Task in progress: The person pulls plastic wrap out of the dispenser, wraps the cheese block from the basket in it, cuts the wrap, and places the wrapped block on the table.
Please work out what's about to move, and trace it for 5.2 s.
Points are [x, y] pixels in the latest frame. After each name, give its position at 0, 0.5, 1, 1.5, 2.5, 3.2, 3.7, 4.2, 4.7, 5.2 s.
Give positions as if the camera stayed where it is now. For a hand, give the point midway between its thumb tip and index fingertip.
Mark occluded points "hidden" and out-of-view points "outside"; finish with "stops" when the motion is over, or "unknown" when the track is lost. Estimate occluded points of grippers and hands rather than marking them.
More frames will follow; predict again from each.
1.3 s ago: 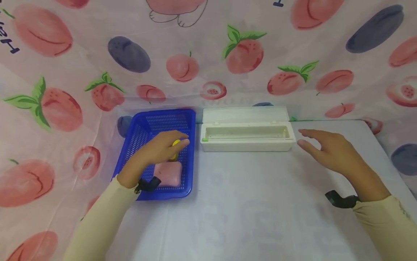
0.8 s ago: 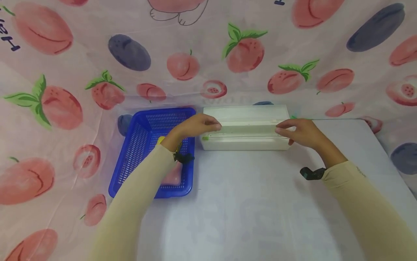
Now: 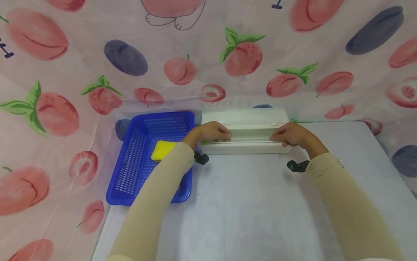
clear plastic wrap: [249, 136] [251, 136] [249, 134] [246, 130] [246, 125] [247, 121] [248, 118] [247, 113] [249, 108] [250, 105]
left hand: [231, 137] [232, 138] [226, 139] [215, 130] [215, 117] [213, 105] [213, 99] [211, 95] [212, 87] [211, 80]
right hand: [271, 139] [275, 131] [277, 119] [276, 122] [282, 111] [285, 105] [291, 98] [294, 92] [299, 80] [307, 70]

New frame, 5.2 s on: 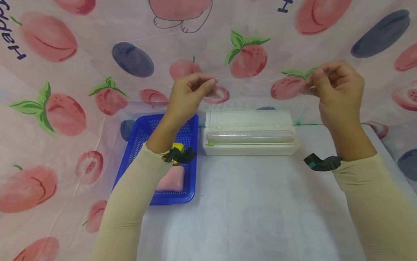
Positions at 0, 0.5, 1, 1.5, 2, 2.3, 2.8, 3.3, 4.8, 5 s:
clear plastic wrap: [255, 107] [258, 102] [261, 115] [267, 130] [263, 174] [258, 184] [256, 190] stops
left hand: [216, 82] [214, 77] [221, 101] [231, 124] [225, 198] [222, 220] [221, 230] [220, 233] [210, 230] [210, 230]
right hand: [313, 73] [329, 65] [330, 88] [343, 107] [332, 183] [317, 211] [304, 227] [294, 230] stops

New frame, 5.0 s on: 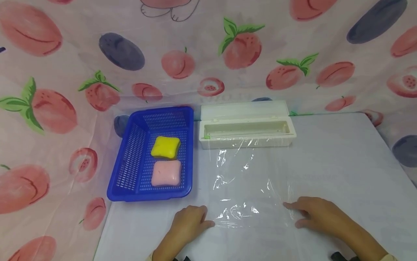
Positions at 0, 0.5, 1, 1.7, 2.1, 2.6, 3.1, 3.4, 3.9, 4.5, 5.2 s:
pink cheese block: [166, 173] [166, 173] [166, 173] [167, 173] [167, 173] [166, 167] [165, 162] [167, 162] [190, 165] [245, 179] [254, 189]
left hand: [209, 223] [192, 206] [157, 166] [159, 171] [158, 172] [155, 166] [152, 162] [154, 162] [178, 164] [232, 178] [243, 186]

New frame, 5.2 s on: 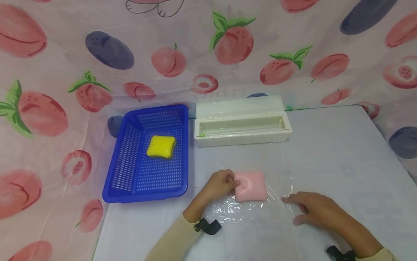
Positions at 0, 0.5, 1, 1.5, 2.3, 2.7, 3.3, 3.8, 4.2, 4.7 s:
clear plastic wrap: [248, 181] [248, 181] [249, 178] [249, 176] [248, 172] [248, 171] [246, 171] [245, 170] stops
left hand: [239, 183] [236, 184] [224, 216] [222, 213] [217, 189] [216, 186] [234, 185] [240, 192] stops
right hand: [288, 212] [288, 209] [290, 204] [292, 200] [291, 190] [287, 187] [264, 188] [257, 190] [257, 193] [257, 189]

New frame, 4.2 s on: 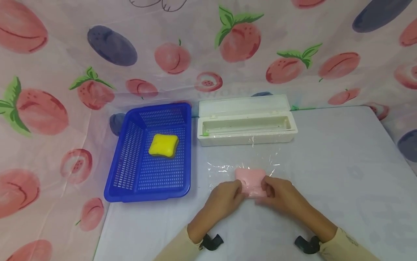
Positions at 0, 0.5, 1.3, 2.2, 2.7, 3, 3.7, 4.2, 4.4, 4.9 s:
pink cheese block: [251, 183] [250, 181] [251, 172] [249, 158] [248, 154] [248, 154] [243, 150] stops
clear plastic wrap: [249, 170] [248, 169] [250, 162] [249, 155] [248, 152] [249, 151] [243, 150] stops
left hand: [243, 194] [243, 192] [244, 176] [238, 148] [237, 145] [237, 144] [207, 141] [204, 136] stops
right hand: [261, 195] [261, 190] [262, 169] [256, 148] [253, 144] [254, 143] [233, 136] [209, 129] [206, 132] [205, 134]

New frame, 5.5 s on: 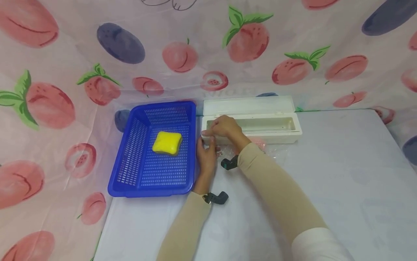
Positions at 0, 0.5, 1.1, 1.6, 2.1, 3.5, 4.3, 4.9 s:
right hand: [209, 133] [211, 133] [213, 133] [213, 134] [218, 133] [213, 126] [212, 132] [215, 131]

